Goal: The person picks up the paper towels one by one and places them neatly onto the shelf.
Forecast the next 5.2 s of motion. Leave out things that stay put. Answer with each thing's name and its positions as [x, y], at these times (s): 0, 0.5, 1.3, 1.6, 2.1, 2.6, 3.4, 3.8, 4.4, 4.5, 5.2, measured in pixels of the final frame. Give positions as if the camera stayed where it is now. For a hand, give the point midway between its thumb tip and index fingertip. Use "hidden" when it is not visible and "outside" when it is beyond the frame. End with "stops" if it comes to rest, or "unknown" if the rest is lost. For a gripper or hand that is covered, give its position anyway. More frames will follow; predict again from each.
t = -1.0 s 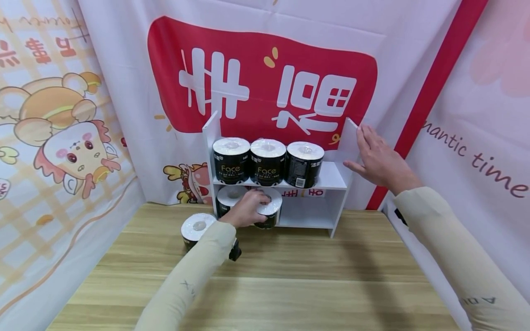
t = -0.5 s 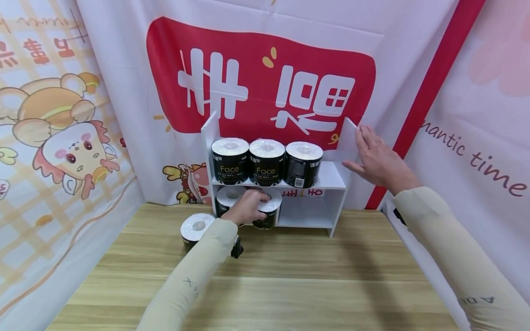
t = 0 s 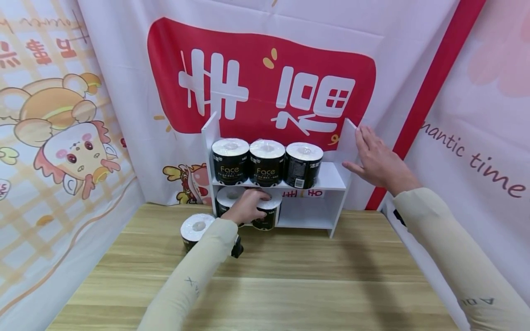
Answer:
left hand: [265, 207] [264, 204] [253, 203] [244, 205] [225, 212] [204, 224] [197, 233] [198, 234] [201, 239] stops

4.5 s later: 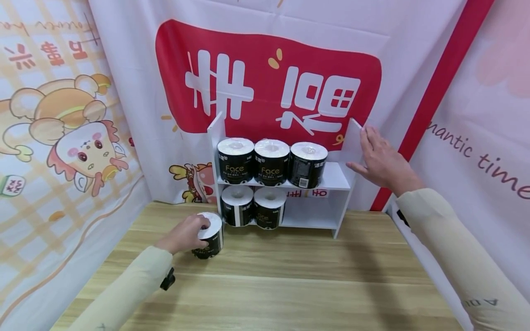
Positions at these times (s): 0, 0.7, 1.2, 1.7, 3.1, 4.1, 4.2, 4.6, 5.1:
black-wrapped paper roll: [206, 235] [206, 235] [205, 237] [205, 242] [236, 247] [263, 244] [267, 243] [282, 239] [293, 231]
left hand: [206, 236] [205, 237] [204, 238] [205, 241] [234, 248] [259, 246] [262, 245] [275, 241] [285, 235]

